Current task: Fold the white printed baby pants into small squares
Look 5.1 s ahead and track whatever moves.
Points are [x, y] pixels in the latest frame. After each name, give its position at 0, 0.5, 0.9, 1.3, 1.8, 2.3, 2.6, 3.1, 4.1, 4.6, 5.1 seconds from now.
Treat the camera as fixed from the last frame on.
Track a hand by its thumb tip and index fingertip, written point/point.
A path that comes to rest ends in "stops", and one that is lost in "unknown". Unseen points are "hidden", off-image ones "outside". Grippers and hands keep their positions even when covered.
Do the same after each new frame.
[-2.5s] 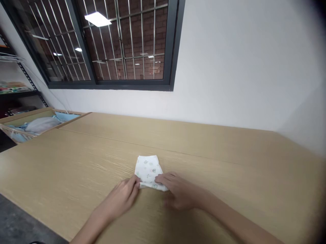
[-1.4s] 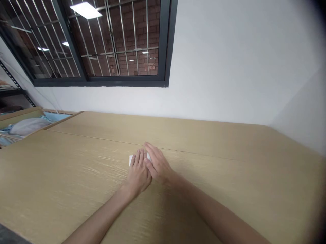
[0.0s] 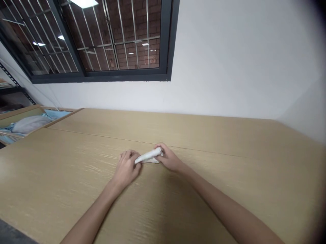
white printed baby pants: [149, 157] [154, 168] [153, 167] [150, 164] [153, 168] [153, 167] [153, 167] [153, 166] outside outside outside
left hand: [139, 162]/[141, 157] [149, 176]/[149, 166] [155, 182]/[158, 176] [159, 195]/[161, 188] [150, 171]/[153, 167] [145, 164]/[142, 169] [147, 165]/[143, 169] [147, 163]/[144, 166] unknown
right hand: [156, 156]/[153, 150] [156, 151]/[159, 146] [150, 158]/[143, 152] [149, 171]/[140, 168] [157, 155]/[154, 145] [163, 149]/[159, 147] [157, 158]/[155, 153] [158, 158]/[156, 156] outside unknown

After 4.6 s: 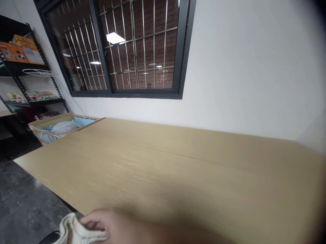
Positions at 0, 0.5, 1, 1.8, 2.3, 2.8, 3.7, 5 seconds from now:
white printed baby pants: [76, 232] [151, 201] [161, 180] [157, 174] [156, 175] stops
right hand: outside/[79, 224] [178, 164]/[172, 163] [176, 153]/[172, 154] [172, 147]/[169, 149] stops

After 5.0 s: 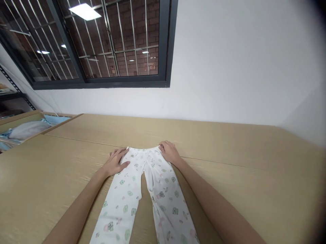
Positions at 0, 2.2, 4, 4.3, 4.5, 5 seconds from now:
white printed baby pants: [140, 182] [125, 201] [137, 204] [134, 197] [135, 199] [135, 212]
right hand: [161, 146]/[159, 147] [122, 145]/[122, 144] [132, 181]/[126, 172] unknown

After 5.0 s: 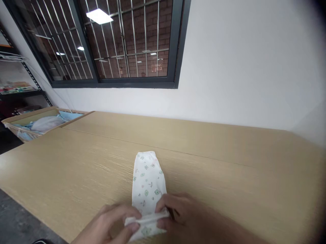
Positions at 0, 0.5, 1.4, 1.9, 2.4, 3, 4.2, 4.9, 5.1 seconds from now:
white printed baby pants: [148, 192] [148, 174] [147, 174] [148, 177] [147, 173] [146, 162] [146, 159] [147, 156] [149, 154]
left hand: [134, 224]/[138, 217] [140, 151]/[142, 153] [154, 213]/[148, 195] [148, 208]/[148, 195] [137, 195]/[142, 192] [139, 165]/[137, 160] [149, 168]/[138, 154] [140, 161]/[142, 154] [140, 158]/[143, 157]
right hand: [162, 221]/[159, 219] [154, 151]/[152, 151] [138, 182]/[131, 170] [141, 167]/[135, 156] [156, 194]/[155, 185] [154, 158]/[154, 159] [150, 160]/[151, 149] [156, 161]/[150, 152] [154, 155]/[152, 153]

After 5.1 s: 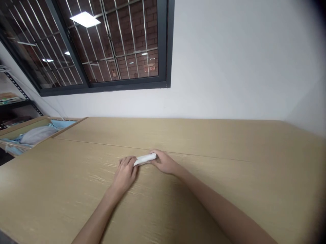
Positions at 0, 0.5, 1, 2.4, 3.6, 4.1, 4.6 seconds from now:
white printed baby pants: [145, 159] [150, 170] [149, 164] [150, 169] hidden hidden outside
left hand: [137, 164]/[139, 163] [144, 173]/[138, 160] [159, 201]/[159, 188] [145, 168]/[142, 172] unknown
right hand: [151, 159]/[149, 157] [154, 148]/[156, 144] [139, 180]/[133, 184] [154, 160]/[151, 158] unknown

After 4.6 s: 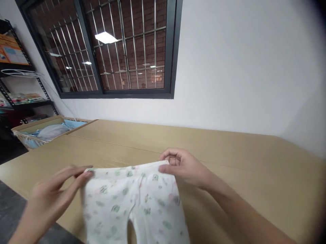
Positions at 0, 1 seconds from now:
white printed baby pants: [133, 203] [148, 179]
right hand: [157, 171]/[158, 165] [166, 147]/[164, 149]

